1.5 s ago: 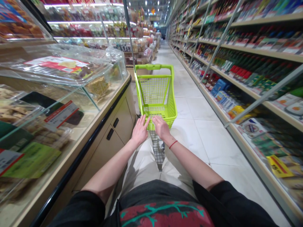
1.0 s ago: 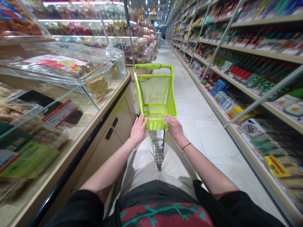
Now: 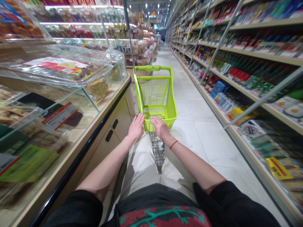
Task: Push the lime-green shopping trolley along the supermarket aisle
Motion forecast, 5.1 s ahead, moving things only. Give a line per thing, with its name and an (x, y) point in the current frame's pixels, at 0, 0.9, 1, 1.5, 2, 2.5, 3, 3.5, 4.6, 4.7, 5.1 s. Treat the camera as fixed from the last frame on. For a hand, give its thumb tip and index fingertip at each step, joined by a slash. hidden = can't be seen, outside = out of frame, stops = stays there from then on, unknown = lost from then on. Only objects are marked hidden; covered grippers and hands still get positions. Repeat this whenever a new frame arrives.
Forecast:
small white wipe: hidden hidden hidden (164, 118) (162, 119) (167, 117) (171, 116) (159, 118) (172, 117) (174, 115) (161, 118)
left hand: (140, 127)/(145, 115) (139, 127)/(144, 116) (139, 127)/(144, 116) (141, 128)/(147, 117) (146, 131)/(152, 120) (147, 131)/(152, 120) stops
right hand: (153, 123)/(149, 120) (153, 124)/(147, 121) (150, 124)/(144, 121) (168, 125)/(161, 121) (166, 125)/(159, 121) (162, 126)/(156, 119) (176, 122)/(169, 117) (163, 127)/(156, 120) (173, 121)/(168, 117) (177, 120)/(171, 115) (163, 123)/(159, 117)

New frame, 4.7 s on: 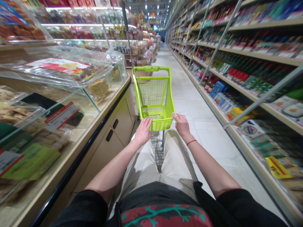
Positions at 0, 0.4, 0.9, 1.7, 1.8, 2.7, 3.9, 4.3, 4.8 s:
small white wipe: (174, 115) (160, 118) (171, 118) (172, 117) (169, 118) hidden hidden hidden hidden
left hand: (148, 131)/(152, 119) (149, 131)/(152, 119) (148, 130)/(152, 119) (147, 131)/(153, 120) (148, 131)/(152, 120) (147, 130)/(152, 120) (140, 128)/(146, 118) (140, 128)/(145, 117) (140, 127)/(144, 115)
right hand: (176, 120)/(171, 115) (163, 123)/(159, 117) (173, 121)/(168, 116) (175, 121)/(170, 115) (171, 122)/(166, 116) (156, 124)/(152, 118) (161, 124)/(156, 118) (152, 123)/(148, 118) (162, 125)/(157, 119)

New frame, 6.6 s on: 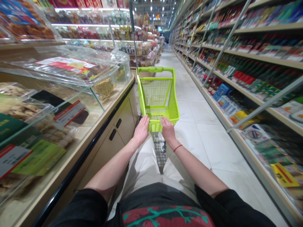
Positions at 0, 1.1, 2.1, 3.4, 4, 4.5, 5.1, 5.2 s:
left hand: (144, 129)/(150, 118) (146, 129)/(149, 117) (145, 129)/(149, 118) (146, 129)/(149, 117) (145, 130)/(149, 118) (149, 130)/(153, 120) (154, 132)/(159, 120) (153, 132)/(159, 120)
right hand: (165, 126)/(160, 119) (151, 125)/(147, 118) (159, 127)/(152, 119) (154, 128)/(148, 119) (167, 128)/(162, 119) (173, 127)/(167, 119) (173, 127)/(166, 119) (176, 126)/(169, 119)

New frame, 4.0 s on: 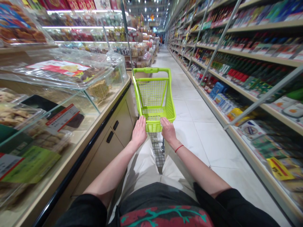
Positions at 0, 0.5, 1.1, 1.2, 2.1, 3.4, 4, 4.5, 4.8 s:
left hand: (143, 131)/(146, 118) (146, 131)/(150, 120) (151, 133)/(156, 120) (151, 133)/(156, 120) (145, 131)/(148, 118) stops
right hand: (164, 128)/(159, 119) (171, 127)/(164, 119) (170, 127)/(163, 119) (173, 126)/(166, 118) (173, 126)/(167, 117) (157, 128)/(151, 119) (151, 128)/(146, 119) (172, 126)/(167, 117) (156, 128)/(150, 119)

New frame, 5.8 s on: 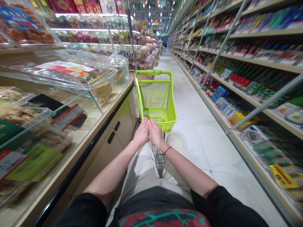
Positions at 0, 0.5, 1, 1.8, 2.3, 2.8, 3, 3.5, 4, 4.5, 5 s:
lime-green shopping trolley: (156, 104) (157, 104) (156, 105) (156, 105) (155, 104) (155, 104) (156, 104) (159, 104) (163, 105) (166, 105) (169, 107)
left hand: (146, 131)/(150, 120) (145, 132)/(149, 120) (145, 132)/(149, 120) (144, 132)/(149, 121) (150, 134)/(153, 121) (150, 135)/(153, 121) (149, 134)/(150, 120) (143, 130)/(143, 117) (150, 125)/(149, 115) (146, 123)/(145, 114) (139, 120)/(138, 112)
right hand: (153, 131)/(149, 121) (174, 128)/(168, 120) (158, 131)/(151, 122) (167, 130)/(160, 121) (178, 125)/(171, 118) (175, 120)/(170, 121) (173, 121)/(168, 121) (164, 121)/(162, 122) (155, 119)/(151, 118) (168, 110)/(165, 108) (174, 112)/(168, 108)

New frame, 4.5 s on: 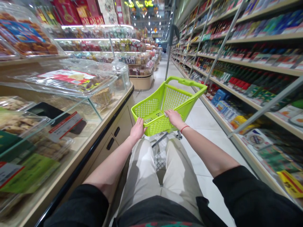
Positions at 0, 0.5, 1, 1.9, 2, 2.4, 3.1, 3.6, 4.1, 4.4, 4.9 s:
small white wipe: (166, 114) (170, 116) (168, 119) (181, 112) (190, 109) (176, 114) hidden hidden hidden hidden hidden
left hand: (146, 128)/(144, 120) (138, 125)/(137, 117) (134, 127)/(132, 117) (155, 132)/(155, 119) (156, 132)/(155, 119) (159, 132)/(157, 119) stops
right hand: (167, 115)/(164, 113) (173, 117)/(167, 113) (172, 120)/(166, 116) (182, 115)/(178, 110) (189, 112)/(185, 107) (178, 119)/(174, 114) (188, 117)/(183, 109) (186, 119)/(180, 113) (172, 120)/(168, 115) (174, 120)/(169, 116) (178, 119)/(174, 114)

